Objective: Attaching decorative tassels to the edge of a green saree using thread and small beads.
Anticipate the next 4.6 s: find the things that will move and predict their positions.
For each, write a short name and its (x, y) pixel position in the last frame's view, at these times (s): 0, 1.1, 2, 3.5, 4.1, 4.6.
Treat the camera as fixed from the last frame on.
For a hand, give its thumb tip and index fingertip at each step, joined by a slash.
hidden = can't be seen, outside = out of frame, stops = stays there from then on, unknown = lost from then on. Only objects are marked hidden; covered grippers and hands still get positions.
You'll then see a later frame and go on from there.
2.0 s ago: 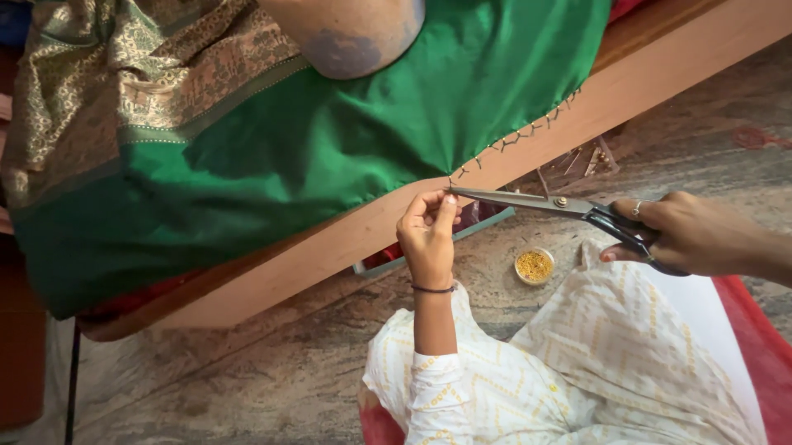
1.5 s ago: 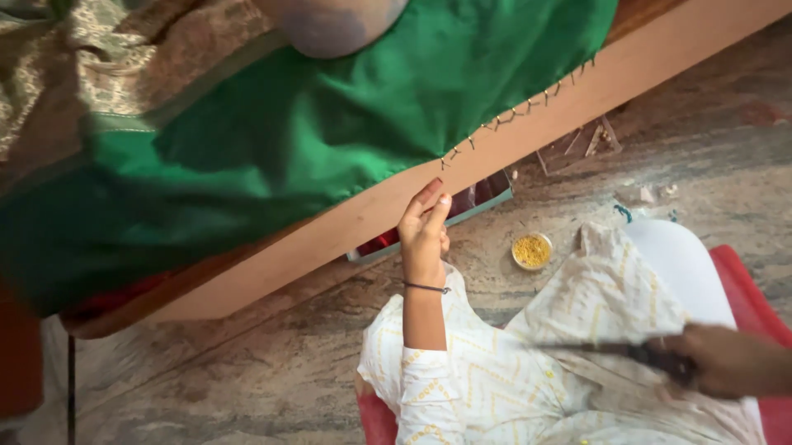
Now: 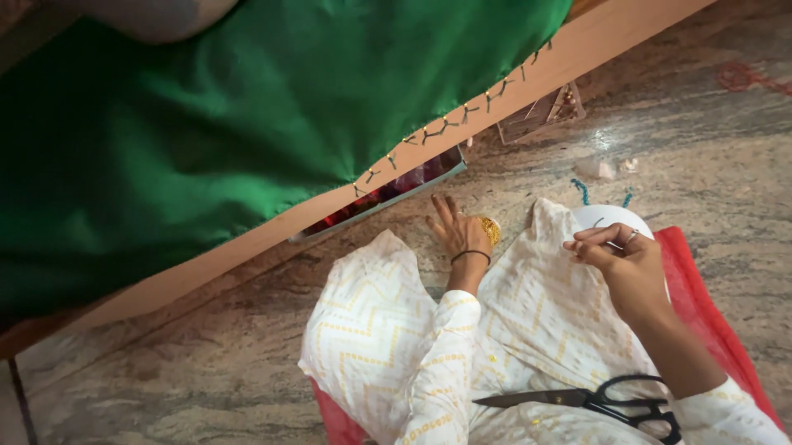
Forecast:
needle with dark green thread: (596, 232) (445, 245) (470, 210) (361, 170) (358, 174) (348, 195)
left hand: (472, 225)/(468, 221) (424, 241)/(441, 233) (454, 232)/(450, 229) (341, 162)/(345, 169) (337, 166)/(342, 169) (311, 168)/(319, 197)
right hand: (585, 247)/(588, 244) (464, 260)/(460, 250) (483, 198)/(480, 195) (373, 165)/(367, 155) (371, 170)/(367, 162) (359, 174)/(362, 164)

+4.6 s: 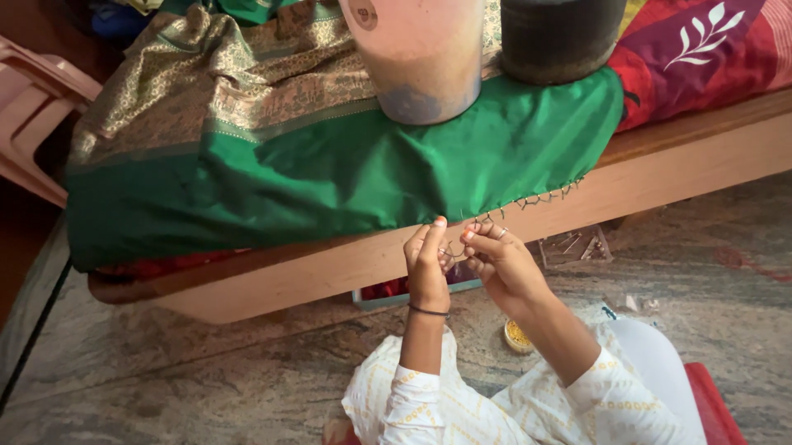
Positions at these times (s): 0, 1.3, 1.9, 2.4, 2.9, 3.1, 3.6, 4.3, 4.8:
needle with dark green thread: (458, 247) (459, 231) (479, 250) (470, 230) (468, 234) (467, 235) (474, 233) (471, 247) (476, 244)
left hand: (440, 221)/(438, 242) (445, 229)/(452, 232) (460, 234)/(465, 233) (461, 246)/(461, 239) (458, 252)/(457, 246) (457, 253)/(458, 247) (470, 250)/(468, 240) (467, 244)/(469, 251) (470, 250)/(469, 253)
right hand: (470, 235)/(472, 229) (473, 230)/(478, 221) (494, 249)/(489, 244) (497, 230)/(485, 226) (491, 234)/(479, 230) (489, 239)/(477, 232) (487, 251)/(479, 243) (478, 238)/(466, 239) (490, 248)/(489, 242)

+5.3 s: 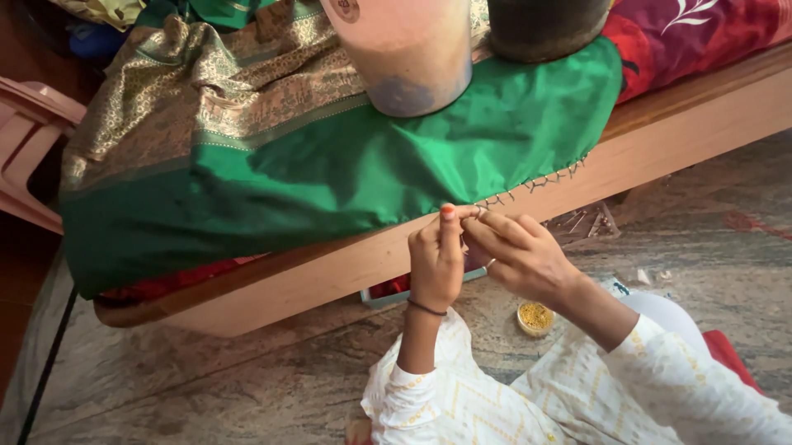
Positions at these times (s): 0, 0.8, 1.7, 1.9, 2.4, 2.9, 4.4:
needle with dark green thread: (465, 218) (465, 217) (481, 206) (472, 202) (467, 225) (465, 220) (479, 209)
left hand: (451, 207)/(480, 210) (443, 208)/(460, 220) (475, 209)/(472, 201) (467, 205)/(470, 204) (454, 237)/(452, 233) (450, 237)/(452, 241) (471, 205)/(472, 205)
right hand: (489, 265)/(484, 250) (495, 224)/(491, 217) (494, 198)/(492, 198) (479, 196)/(493, 182) (491, 233)/(489, 229) (481, 230)/(479, 226) (489, 217)/(490, 205)

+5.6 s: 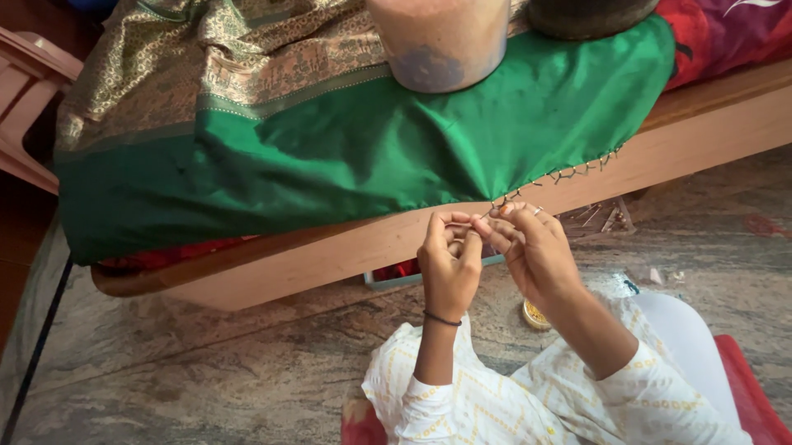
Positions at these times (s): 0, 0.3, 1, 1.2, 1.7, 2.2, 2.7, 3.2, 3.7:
needle with dark green thread: (484, 216) (479, 220) (496, 207) (494, 207) (499, 201) (500, 204) (502, 209) (500, 216) (485, 222)
left hand: (471, 226)/(470, 222) (478, 226)/(474, 220) (493, 206)/(494, 208) (488, 206)/(494, 206) (491, 195)/(487, 208) (492, 207)/(499, 196) (497, 213)/(497, 207) (487, 208)/(485, 207) (475, 224)/(473, 222)
right hand: (514, 206)/(504, 211) (509, 211)/(507, 212) (505, 245)/(487, 222) (507, 249)/(487, 220) (505, 241)/(490, 209) (509, 211)/(507, 205) (511, 205)/(507, 205) (500, 218)/(503, 204) (505, 217)/(502, 211)

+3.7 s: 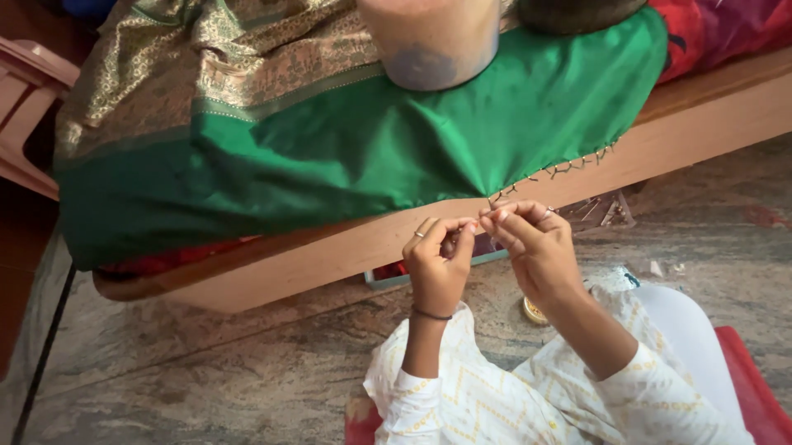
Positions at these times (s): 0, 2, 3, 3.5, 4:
black-handled scissors: hidden (698, 432) (605, 242) outside hidden
right hand: (500, 216)/(497, 210) (730, 432)/(719, 406) (633, 290)/(633, 260) outside outside

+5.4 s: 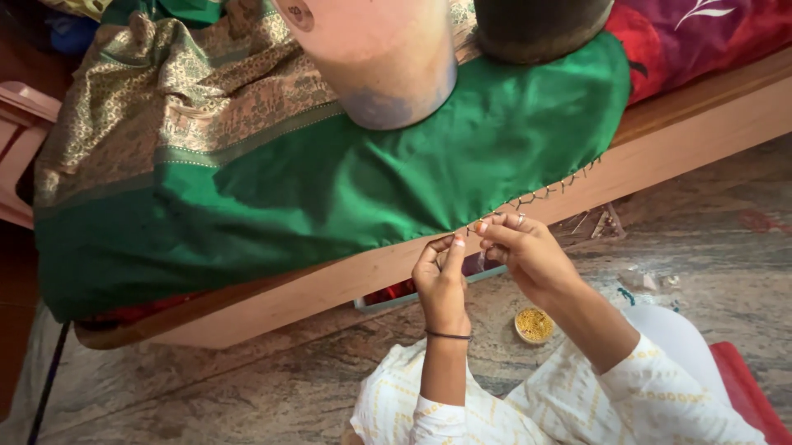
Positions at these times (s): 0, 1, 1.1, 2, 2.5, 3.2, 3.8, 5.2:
needle with dark green thread: (467, 235) (480, 230) (480, 232) (504, 217) (505, 234) (517, 218) (512, 236) hidden
left hand: (457, 239)/(459, 242) (480, 231)/(482, 229) (477, 231)/(477, 232) (491, 223)/(489, 224) (496, 224)/(502, 219) (489, 220)/(488, 225) (515, 235)/(511, 231) (475, 292)/(489, 300)
right hand: (486, 230)/(484, 227) (499, 225)/(499, 224) (500, 227)/(497, 224) (520, 210)/(528, 202) (520, 231)/(523, 230) (543, 226)/(534, 208) (534, 217)/(530, 217) (626, 332)/(618, 333)

